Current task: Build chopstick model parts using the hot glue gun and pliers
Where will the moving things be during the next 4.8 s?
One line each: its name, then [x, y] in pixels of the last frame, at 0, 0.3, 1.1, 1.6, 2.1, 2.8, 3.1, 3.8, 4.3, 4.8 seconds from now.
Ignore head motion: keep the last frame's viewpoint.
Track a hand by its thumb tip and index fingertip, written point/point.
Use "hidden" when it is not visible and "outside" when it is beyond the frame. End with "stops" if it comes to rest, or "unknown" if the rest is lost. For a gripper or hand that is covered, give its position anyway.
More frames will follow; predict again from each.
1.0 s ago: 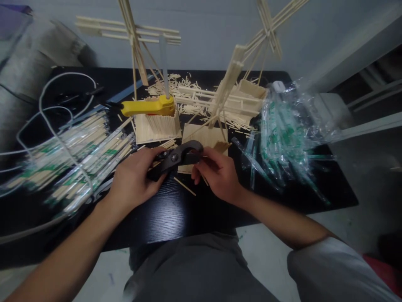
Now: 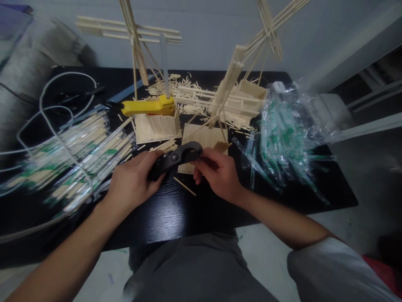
black cutting pliers: [175, 158] [175, 157] [175, 158] [175, 159] [176, 159] [176, 159] [176, 158] [167, 151] [170, 154] [166, 152]
short wooden chopstick piece: hidden hidden hidden hidden hidden hidden hidden [199, 181] [195, 188] [184, 177]
left hand: [163, 168]/[163, 156] [163, 167]/[164, 154] [164, 169]/[165, 158] [164, 170]/[167, 155] [167, 170]/[169, 155] [165, 170]/[167, 160] [164, 171]/[165, 162] [173, 166]/[170, 166] [176, 169]/[174, 169] [173, 168]/[170, 170]
right hand: [190, 160]/[193, 165] [191, 159]/[193, 164] [189, 159]/[194, 161] [191, 158]/[196, 159] [190, 157]/[194, 159] [189, 158]/[193, 159] [188, 159]/[193, 159] [186, 165]/[186, 161] [180, 173]/[179, 168] [177, 179]/[178, 172]

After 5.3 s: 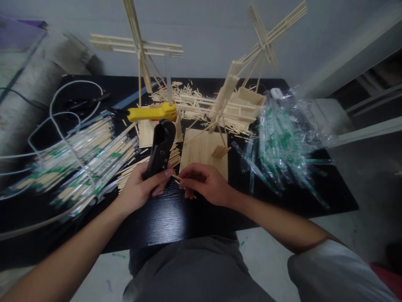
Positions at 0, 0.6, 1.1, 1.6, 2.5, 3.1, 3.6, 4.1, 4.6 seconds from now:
black cutting pliers: [161, 151] [162, 151] [161, 151] [160, 150] [162, 151] [156, 149] [169, 157] [130, 159] [85, 160]
short wooden chopstick piece: [180, 180] [180, 180] [180, 180] [180, 179] [181, 174] [181, 176] [183, 179] [192, 192] [197, 195]
left hand: [173, 171]/[168, 177] [175, 171]/[170, 176] [175, 169]/[170, 176] [173, 171]/[172, 173] [174, 176]/[174, 175] [170, 169]/[170, 173] [177, 173]/[172, 181] [131, 174]/[123, 161] [100, 169]/[88, 162]
right hand: [178, 183]/[180, 179] [178, 182]/[180, 180] [179, 181]/[179, 180] [180, 180]/[180, 178] [180, 179]/[184, 174] [181, 181]/[178, 176] [183, 178]/[176, 179] [181, 181]/[177, 169] [186, 184]/[182, 172]

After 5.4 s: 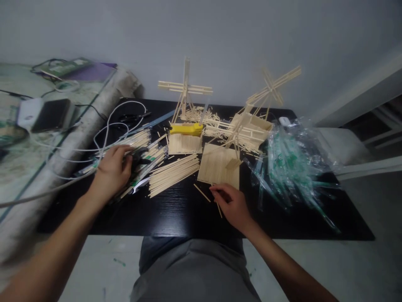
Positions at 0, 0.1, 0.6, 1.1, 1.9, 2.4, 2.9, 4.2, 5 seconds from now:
yellow hot glue gun: [188, 129] [188, 129] [192, 128] [163, 106] [181, 176] [185, 181] [184, 181] [185, 184] [183, 180]
short wooden chopstick piece: [218, 205] [219, 205] [219, 205] [219, 200] [221, 191] [222, 188] [220, 191] [218, 192] [218, 194]
left hand: [134, 156]/[137, 151] [141, 149]/[142, 143] [189, 134]/[187, 127] [166, 118]/[163, 114] [188, 184]/[184, 188] [191, 189]/[187, 188] [192, 189]/[190, 189] [188, 190]/[190, 189] [188, 187]/[189, 185]
right hand: [213, 191]/[209, 191] [214, 191]/[210, 191] [216, 192]/[211, 190] [216, 191]/[213, 184] [219, 191]/[219, 183] [219, 192]/[220, 191] [220, 192]/[220, 189] [218, 196]/[217, 188] [217, 197]/[216, 190]

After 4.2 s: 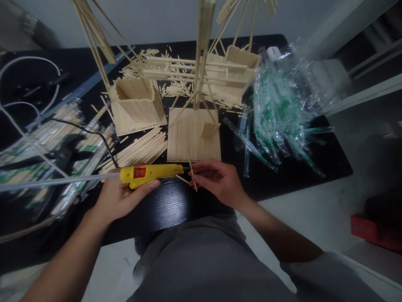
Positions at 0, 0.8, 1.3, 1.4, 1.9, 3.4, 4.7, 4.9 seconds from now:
yellow hot glue gun: [149, 173] [144, 170] [138, 167] [137, 166] [133, 162] [123, 79] stops
short wooden chopstick piece: [192, 174] [192, 176] [191, 176] [191, 177] [189, 178] [194, 172] [187, 183] [187, 184]
left hand: [154, 180]/[158, 178] [153, 177]/[156, 173] [147, 174]/[148, 175] [146, 173]/[146, 176] [144, 169]/[141, 172] [165, 161]/[153, 159] [184, 200]/[180, 160] [185, 199]/[181, 160]
right hand: [191, 180]/[191, 169] [190, 182]/[190, 171] [190, 183]/[189, 172] [190, 183]/[189, 173] [189, 184]/[187, 175] [192, 178]/[193, 160] [188, 199]/[183, 162] [188, 199]/[183, 162]

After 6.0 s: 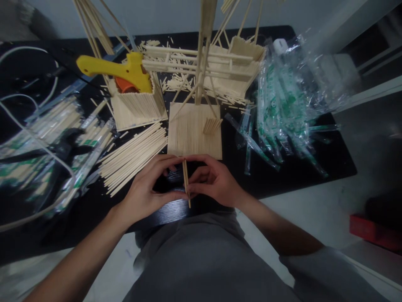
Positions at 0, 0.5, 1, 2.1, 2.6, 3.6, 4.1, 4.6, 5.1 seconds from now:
short wooden chopstick piece: [188, 183] [187, 182] [187, 182] [182, 178] [172, 182] [171, 180] stops
short wooden chopstick piece: [185, 177] [184, 176] [183, 177] [174, 179] [169, 184] [169, 181] stops
left hand: [188, 197]/[184, 160] [188, 197]/[182, 158] [181, 187]/[178, 161] [162, 183]/[163, 177] [162, 189]/[164, 184] [160, 185]/[164, 181] stops
right hand: [186, 193]/[185, 161] [187, 191]/[186, 160] [186, 189]/[187, 174] [186, 185]/[184, 178] [183, 183]/[177, 181] [180, 180]/[171, 178] [181, 180]/[173, 180] [178, 180]/[169, 179] [176, 180]/[168, 179]

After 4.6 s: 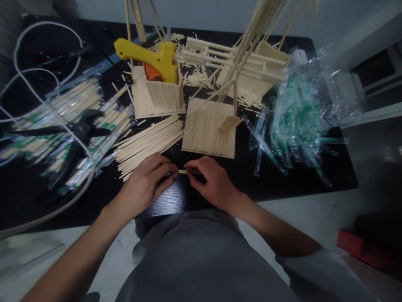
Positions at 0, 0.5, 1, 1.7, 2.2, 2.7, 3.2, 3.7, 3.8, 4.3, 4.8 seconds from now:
right hand: [190, 173]/[183, 170] [188, 172]/[181, 170] [198, 173]/[191, 171] [189, 173]/[183, 172] stops

